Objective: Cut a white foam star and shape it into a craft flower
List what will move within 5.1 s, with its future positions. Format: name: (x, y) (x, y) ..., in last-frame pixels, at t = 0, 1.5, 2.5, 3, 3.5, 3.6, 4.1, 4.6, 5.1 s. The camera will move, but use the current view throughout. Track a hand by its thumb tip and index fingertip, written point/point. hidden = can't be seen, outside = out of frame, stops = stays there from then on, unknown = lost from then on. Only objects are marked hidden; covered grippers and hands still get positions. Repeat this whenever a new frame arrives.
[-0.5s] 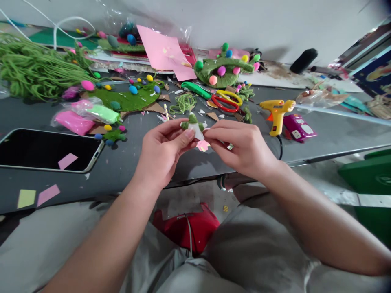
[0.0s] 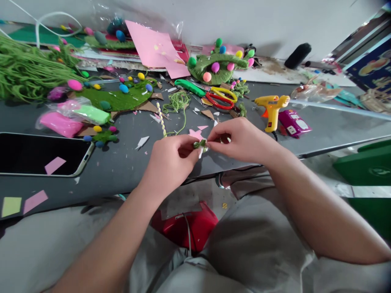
white foam star wrapped in green yarn: (201, 146) (197, 136) (202, 143) (189, 128) (203, 140) (204, 141) (192, 132) (192, 131) (200, 133)
left hand: (205, 150)/(204, 145) (202, 139)/(199, 135) (206, 146)/(200, 138) (197, 131)/(186, 125) (208, 144)/(201, 136) (206, 145)/(202, 138) (199, 135)/(190, 130) (198, 132)/(188, 123) (199, 134)/(198, 130)
right hand: (211, 144)/(210, 147) (207, 142)/(202, 145) (212, 141)/(209, 146) (204, 142)/(197, 144) (213, 135)/(204, 142) (213, 137)/(206, 141) (202, 144)/(199, 146) (206, 140)/(199, 144) (208, 141)/(201, 144)

